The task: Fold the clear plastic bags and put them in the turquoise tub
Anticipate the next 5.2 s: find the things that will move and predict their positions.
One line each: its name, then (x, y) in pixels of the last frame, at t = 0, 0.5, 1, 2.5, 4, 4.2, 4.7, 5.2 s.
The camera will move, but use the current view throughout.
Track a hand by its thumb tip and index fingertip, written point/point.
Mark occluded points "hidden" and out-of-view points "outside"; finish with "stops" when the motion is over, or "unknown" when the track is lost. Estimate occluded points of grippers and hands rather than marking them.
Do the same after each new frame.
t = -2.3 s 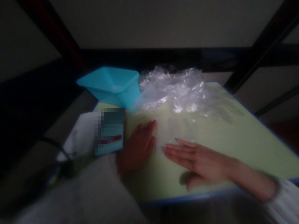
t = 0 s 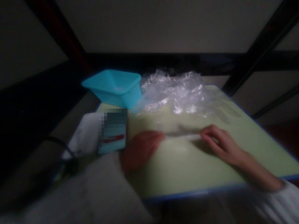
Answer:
clear plastic bag: (180, 133) (180, 153) (178, 149) (173, 149) stops
left hand: (159, 143)/(165, 138) (163, 139)/(158, 149) (157, 136)/(154, 127) (155, 137)/(159, 132) (155, 138)/(160, 134) (155, 137)/(160, 134) (168, 146)/(169, 129) (174, 155)/(172, 133)
right hand: (202, 138)/(200, 139) (197, 129)/(200, 132) (192, 127)/(195, 128) (186, 152)/(172, 123) (186, 154)/(176, 124) (186, 155)/(176, 124) (181, 155)/(172, 123) (176, 158)/(170, 127)

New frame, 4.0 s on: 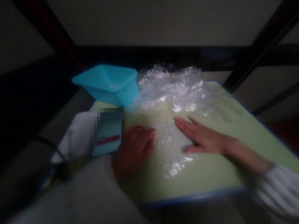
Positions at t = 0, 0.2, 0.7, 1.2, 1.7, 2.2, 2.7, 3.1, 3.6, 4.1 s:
left hand: (153, 138)/(159, 134) (153, 138)/(158, 134) (167, 147)/(167, 129) (174, 156)/(171, 132) (174, 167)/(167, 133) (173, 174)/(167, 132) (154, 136)/(157, 127) (153, 137)/(156, 128) (153, 136)/(154, 128) (151, 136)/(152, 130)
right hand: (186, 155)/(175, 123) (186, 156)/(175, 123) (180, 157)/(171, 123) (176, 159)/(169, 126) unknown

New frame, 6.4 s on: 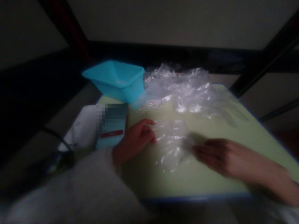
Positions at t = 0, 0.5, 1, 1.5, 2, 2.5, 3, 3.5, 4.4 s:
clear plastic bag: (172, 145) (172, 146) (172, 146) (169, 141) (170, 131) (168, 130) (168, 130) (168, 130) (165, 134)
left hand: (154, 134)/(155, 127) (153, 134)/(156, 128) (153, 133)/(156, 126) (150, 134)/(155, 127) (150, 133)/(154, 125) (150, 131)/(152, 122) (151, 131)/(152, 121) (154, 136)/(154, 122) (167, 153)/(177, 137)
right hand: (203, 159)/(199, 162) (197, 150)/(193, 151) (197, 146)/(188, 144) (197, 145)/(187, 142) (190, 132)/(194, 136) (186, 128)/(185, 116) (188, 128)/(184, 117) (189, 126)/(184, 119) (187, 135)/(186, 137)

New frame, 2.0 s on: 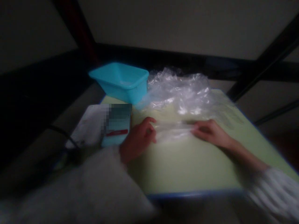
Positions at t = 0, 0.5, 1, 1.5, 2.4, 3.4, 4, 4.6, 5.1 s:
left hand: (153, 133)/(157, 125) (154, 130)/(155, 123) (154, 131)/(155, 122) (157, 135)/(157, 122) (170, 151)/(179, 137) (176, 177)/(182, 145) (176, 178)/(182, 145) (170, 154)/(171, 132) (163, 136)/(160, 121)
right hand: (192, 132)/(194, 136) (187, 128)/(186, 118) (189, 129)/(185, 118) (190, 127)/(185, 120) (189, 135)/(187, 137) (194, 142)/(186, 145) (192, 143)/(181, 142) stops

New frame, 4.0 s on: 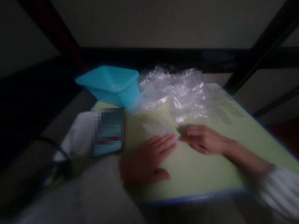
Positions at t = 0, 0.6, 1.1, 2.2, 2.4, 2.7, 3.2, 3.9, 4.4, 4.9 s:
clear plastic bag: (163, 133) (165, 136) (164, 135) (162, 135) (160, 134) (160, 135) (160, 135) (161, 137) (166, 143) (170, 141)
left hand: (174, 183)/(179, 146) (167, 157)/(167, 133) (158, 138)/(154, 122) (161, 150)/(165, 136) (170, 169)/(174, 143) (171, 179)/(176, 149) (171, 173)/(171, 138) (168, 168)/(168, 138) (168, 169)/(169, 138) (170, 171)/(168, 149)
right hand: (189, 143)/(177, 143) (187, 144)/(179, 143) (188, 143)/(179, 143) (187, 154)/(180, 154) (185, 155)/(185, 158) (183, 151)/(185, 154) (180, 152)/(184, 155) (178, 155)/(181, 156) (183, 160)/(179, 157) (189, 156)/(182, 157)

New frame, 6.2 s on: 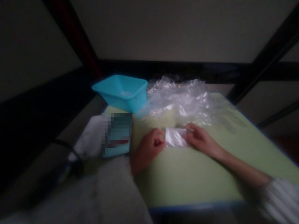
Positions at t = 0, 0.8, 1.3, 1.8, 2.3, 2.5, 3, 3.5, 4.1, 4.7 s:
left hand: (164, 144)/(165, 141) (163, 143)/(163, 130) (173, 150)/(173, 136) (178, 160)/(174, 137) (172, 159)/(173, 138) (172, 159)/(174, 138) (176, 168)/(180, 145) (174, 163)/(172, 136) (173, 163)/(171, 136) (172, 159)/(172, 135)
right hand: (182, 136)/(185, 135) (177, 160)/(171, 132) (176, 161)/(172, 131) (175, 164)/(172, 134) (176, 162)/(173, 134) (178, 160)/(175, 132) (179, 162)/(174, 134) (184, 155)/(177, 144) (187, 152)/(181, 148) (186, 151)/(180, 149)

